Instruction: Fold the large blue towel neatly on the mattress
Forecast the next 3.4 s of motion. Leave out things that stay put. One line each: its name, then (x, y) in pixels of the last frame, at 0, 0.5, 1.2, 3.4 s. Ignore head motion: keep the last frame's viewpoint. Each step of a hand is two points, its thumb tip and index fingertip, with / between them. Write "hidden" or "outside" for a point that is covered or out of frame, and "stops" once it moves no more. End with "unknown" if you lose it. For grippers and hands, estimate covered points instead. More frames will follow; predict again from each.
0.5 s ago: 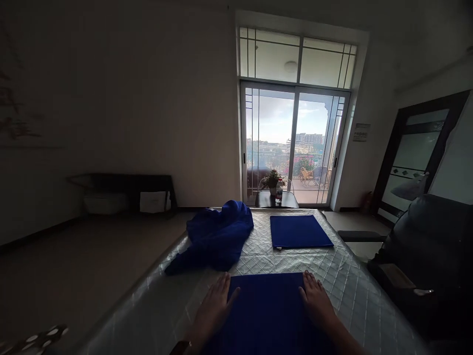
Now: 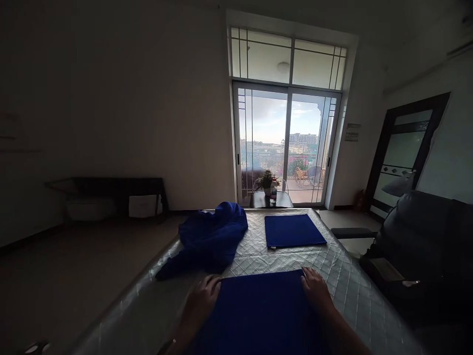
right hand: (304, 278)/(302, 268) (303, 275)/(299, 262) (302, 271)/(297, 265) (295, 286)/(296, 271)

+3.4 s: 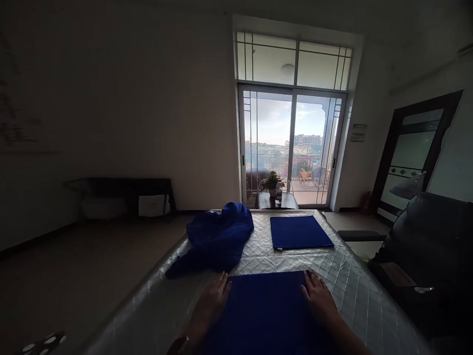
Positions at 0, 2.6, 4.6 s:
right hand: (302, 288)/(303, 273) (307, 276)/(302, 265) (299, 280)/(300, 267)

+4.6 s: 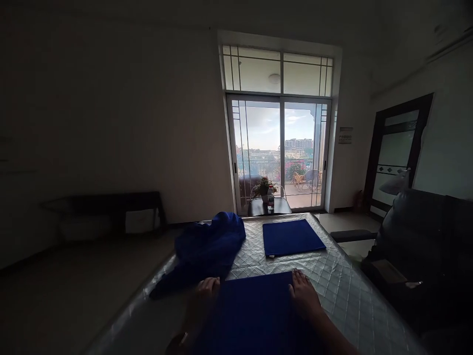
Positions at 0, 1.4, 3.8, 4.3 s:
large blue towel: (259, 316) (254, 338) stops
left hand: (217, 281)/(222, 282) (233, 289)/(226, 280) (298, 299)/(294, 283) (226, 322)/(223, 303)
right hand: (290, 286)/(292, 272) (292, 280)/(293, 270) (291, 303)/(288, 282) (291, 298)/(293, 281)

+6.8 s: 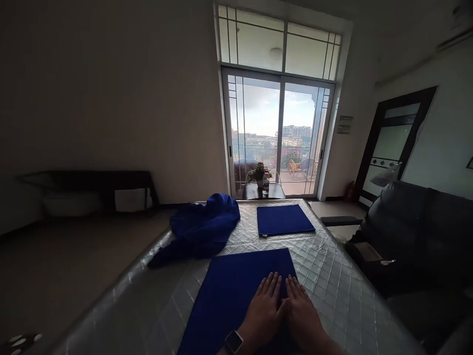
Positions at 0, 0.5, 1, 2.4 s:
left hand: (291, 303)/(285, 279) (228, 322)/(223, 296) (229, 321)/(220, 297) (232, 278)/(223, 265)
right hand: (286, 301)/(285, 281) (284, 300)/(286, 281) (279, 271)/(283, 259) (277, 261)/(281, 250)

